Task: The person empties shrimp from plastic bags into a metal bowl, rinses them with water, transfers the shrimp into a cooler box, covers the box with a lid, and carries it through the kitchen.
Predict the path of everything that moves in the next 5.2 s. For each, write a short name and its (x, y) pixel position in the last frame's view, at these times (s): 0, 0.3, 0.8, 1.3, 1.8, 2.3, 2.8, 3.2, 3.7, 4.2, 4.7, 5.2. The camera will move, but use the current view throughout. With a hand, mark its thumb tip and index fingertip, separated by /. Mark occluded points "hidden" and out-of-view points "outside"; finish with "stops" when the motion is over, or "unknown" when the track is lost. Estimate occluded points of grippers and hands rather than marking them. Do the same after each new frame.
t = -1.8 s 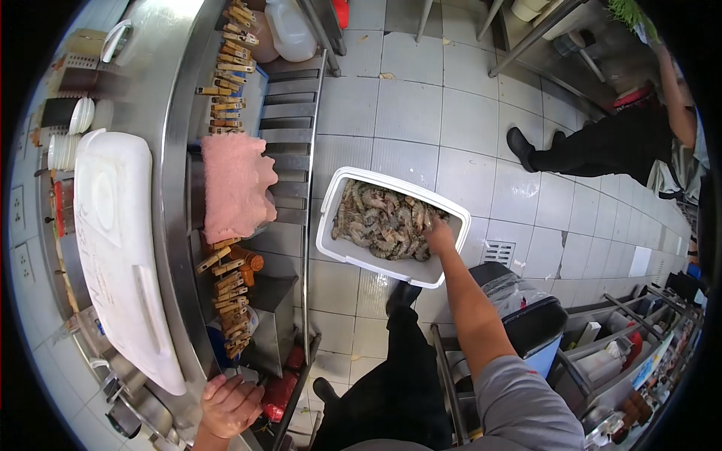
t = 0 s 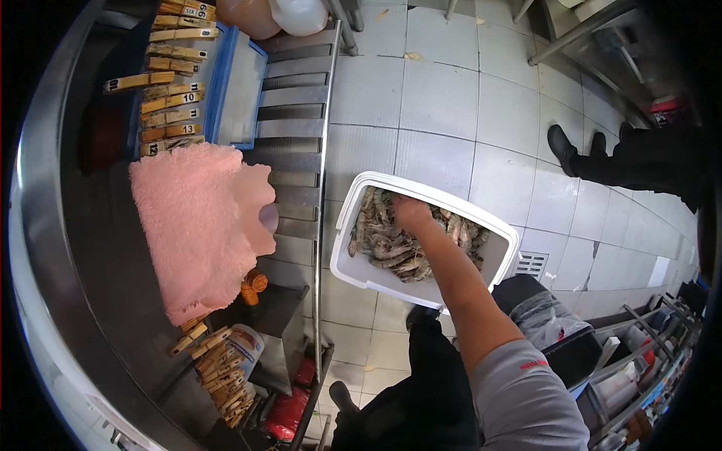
large steel mixing bowl: hidden hidden hidden hidden hidden (148, 440) (148, 440) (148, 440) (152, 443) outside outside outside
smaller steel bowl: hidden hidden hidden hidden hidden (144, 439) (144, 439) (144, 439) (148, 442) outside (155, 448) (156, 450)

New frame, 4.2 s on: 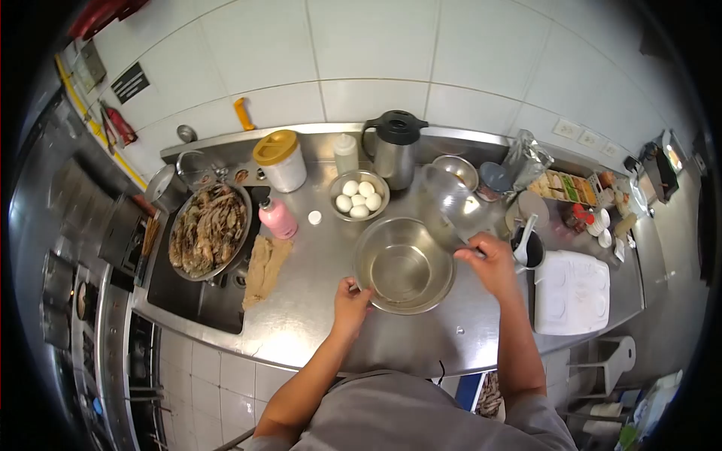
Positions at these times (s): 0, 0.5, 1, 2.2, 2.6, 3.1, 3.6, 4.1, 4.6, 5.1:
large steel mixing bowl: (404, 266) (301, 290) (147, 227) (184, 185) (179, 189) (178, 190) stops
smaller steel bowl: (448, 207) (449, 233) stops
left hand: (369, 284)/(361, 279) (256, 314)/(256, 314) (124, 251)/(129, 252) (150, 195)/(158, 194) (147, 195)/(155, 195) (145, 195)/(153, 195) (144, 195)/(151, 197) stops
right hand: (456, 256)/(464, 247) (447, 270)/(447, 248) (256, 256)/(253, 236) (272, 305)/(278, 296) (272, 310)/(283, 302) (277, 296)/(288, 287) (218, 240)/(223, 232) (218, 179)/(219, 180) stops

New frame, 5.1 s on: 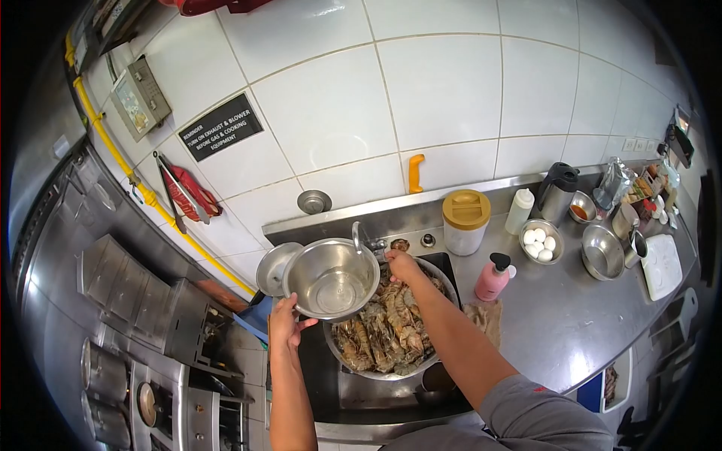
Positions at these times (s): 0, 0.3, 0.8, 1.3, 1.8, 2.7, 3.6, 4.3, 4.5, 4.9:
large steel mixing bowl: (332, 280) (331, 280) (332, 279) (334, 282) (342, 277) (357, 278) stops
left hand: (294, 292)/(300, 295) (294, 292)/(300, 295) (295, 293)/(302, 293) (295, 293)/(302, 293) (304, 292)/(309, 288) (317, 293)/(322, 290) stops
right hand: (390, 258)/(386, 253) (391, 260)/(386, 256) (397, 251)/(394, 249) (452, 291)/(447, 286) (508, 354)/(518, 341) (506, 354)/(515, 342) unknown

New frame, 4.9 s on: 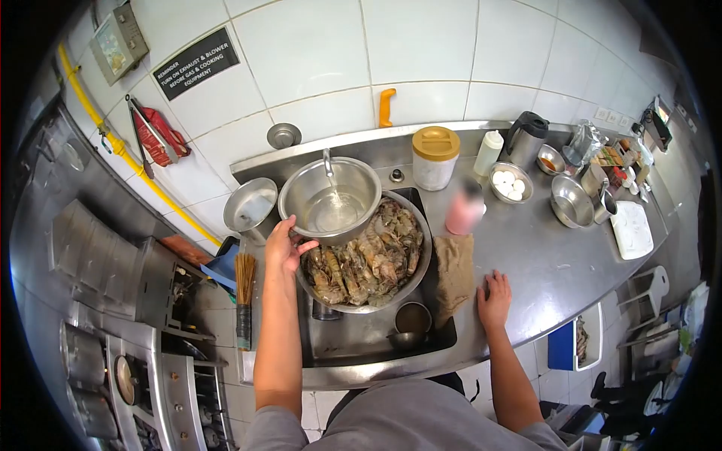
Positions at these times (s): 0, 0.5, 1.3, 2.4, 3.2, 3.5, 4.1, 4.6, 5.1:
tan wiping cloth: (455, 274) (455, 274) (455, 274) (455, 274) (455, 274) (454, 266) (482, 275) (456, 278) (404, 339)

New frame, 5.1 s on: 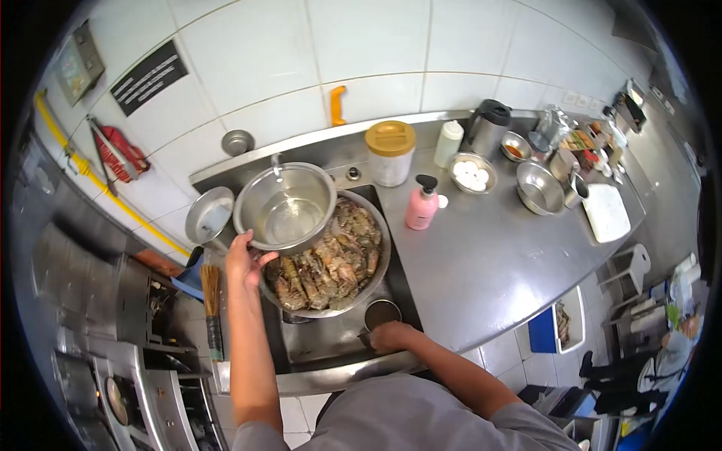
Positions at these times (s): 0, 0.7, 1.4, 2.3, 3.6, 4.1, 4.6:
large steel mixing bowl: (285, 206) (286, 207) (287, 206) (285, 214) (294, 225) (286, 229) (294, 225)
tan wiping cloth: (372, 339) (372, 342) (379, 336) (545, 238) (322, 357) (297, 397) (366, 332)
left hand: (249, 228)/(253, 227) (252, 227)/(256, 229) (251, 227)/(257, 226) (252, 239)/(254, 237) (255, 245)/(258, 245) (252, 249)/(255, 252) (256, 245)/(261, 245)
right hand: (371, 345)/(375, 341) (372, 354)/(381, 350) (384, 337)/(378, 330) (542, 240)/(552, 233) (335, 365)/(331, 356) (301, 398)/(287, 394) (354, 344)/(363, 326)

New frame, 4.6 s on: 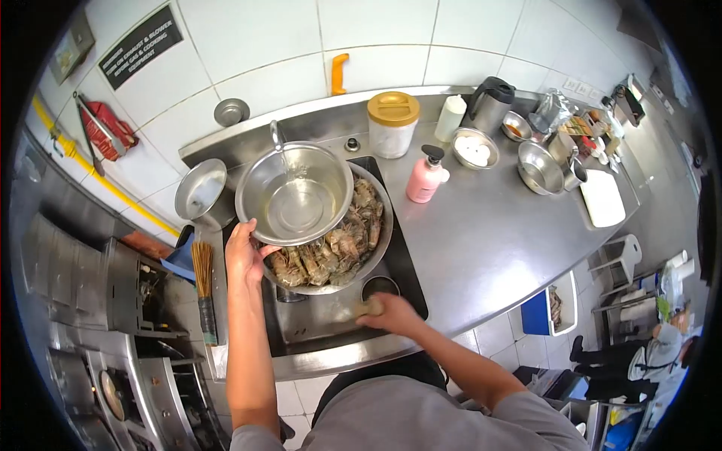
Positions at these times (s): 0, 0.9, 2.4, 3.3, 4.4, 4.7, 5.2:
tan wiping cloth: (368, 309) (376, 305) (506, 206) (464, 259) (427, 248) (435, 260) (434, 266)
right hand: (358, 321)/(366, 303) (370, 306)/(377, 304) (534, 204)/(530, 194) (471, 297)/(471, 287) (418, 252)/(421, 237) (449, 322)/(450, 318) (451, 317)/(449, 314)

